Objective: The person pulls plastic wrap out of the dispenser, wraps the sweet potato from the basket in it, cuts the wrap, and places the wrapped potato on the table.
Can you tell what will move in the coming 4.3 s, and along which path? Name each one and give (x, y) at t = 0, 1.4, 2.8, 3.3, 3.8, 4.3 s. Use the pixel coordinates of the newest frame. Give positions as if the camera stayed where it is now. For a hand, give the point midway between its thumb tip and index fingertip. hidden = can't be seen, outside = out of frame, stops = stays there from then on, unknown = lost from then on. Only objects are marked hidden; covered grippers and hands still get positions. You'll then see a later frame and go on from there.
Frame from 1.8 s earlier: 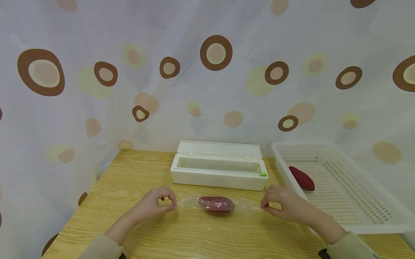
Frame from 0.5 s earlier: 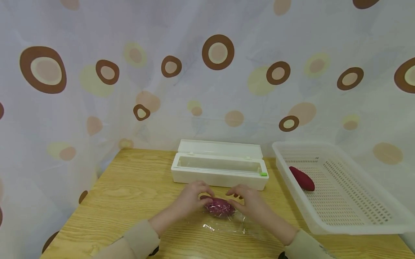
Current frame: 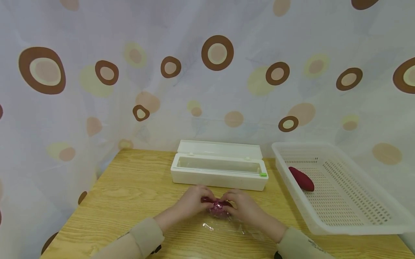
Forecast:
clear plastic wrap sheet: (222, 219) (219, 208) (221, 210) (224, 208) (223, 208) (218, 211)
left hand: (220, 200) (220, 204) (220, 206) (229, 205) (228, 207) (218, 207)

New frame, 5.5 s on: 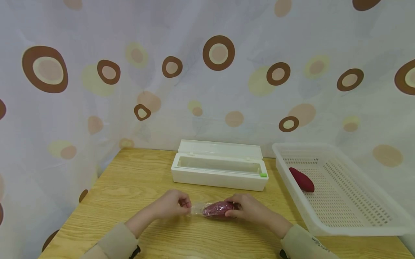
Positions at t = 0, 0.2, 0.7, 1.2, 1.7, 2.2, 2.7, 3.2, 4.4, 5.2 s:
purple sweet potato: (220, 209) (220, 209) (220, 209) (223, 209) (222, 207) (222, 208) (219, 208) (220, 208) (221, 200) (216, 204)
clear plastic wrap sheet: (211, 209) (213, 209) (218, 209) (222, 209) (221, 207) (220, 209) (218, 208) (219, 208) (220, 200) (219, 206)
left hand: (196, 207) (200, 207) (215, 206) (223, 206) (222, 206) (221, 204) (214, 203) (216, 205) (223, 195) (219, 198)
right hand: (229, 205) (229, 205) (228, 205) (228, 205) (229, 202) (228, 203) (228, 202) (228, 202) (229, 196) (233, 198)

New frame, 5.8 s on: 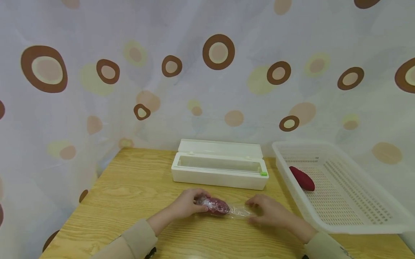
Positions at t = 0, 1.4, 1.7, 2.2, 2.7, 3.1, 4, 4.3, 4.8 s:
clear plastic wrap sheet: (227, 208) (221, 203) (218, 204) (216, 205) (217, 206) (219, 205) stops
right hand: (250, 209) (235, 195) (226, 197) (221, 198) (223, 198) (228, 196) (232, 201) (230, 203) (230, 206)

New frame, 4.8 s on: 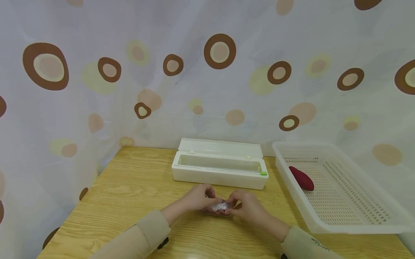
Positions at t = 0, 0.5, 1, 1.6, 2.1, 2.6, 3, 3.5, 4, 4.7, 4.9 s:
purple sweet potato: (219, 207) (219, 209) (219, 210) (207, 198) (192, 186) (165, 177) (150, 177) (149, 178) (150, 178) (147, 183) (147, 183)
clear plastic wrap sheet: (220, 207) (220, 210) (222, 211) (210, 199) (195, 186) (168, 177) (152, 177) (151, 178) (152, 179) (147, 183) (147, 183)
left hand: (222, 196) (224, 200) (223, 204) (211, 194) (195, 184) (170, 175) (158, 176) (155, 176) (156, 177) (166, 167) (178, 162)
right hand: (230, 206) (230, 207) (233, 203) (244, 183) (250, 172) stops

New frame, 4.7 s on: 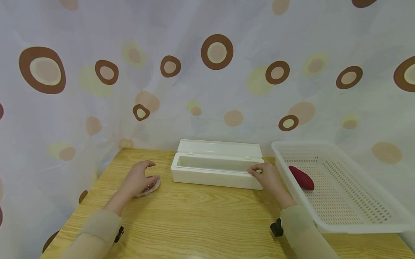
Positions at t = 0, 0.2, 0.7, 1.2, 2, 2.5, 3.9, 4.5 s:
left hand: (165, 169) (177, 164) (197, 160) (198, 162) (197, 160) (197, 159) (193, 159) (191, 156)
right hand: (252, 169) (251, 169) (251, 169) (251, 168) (250, 166) (252, 167) (257, 164) (257, 160)

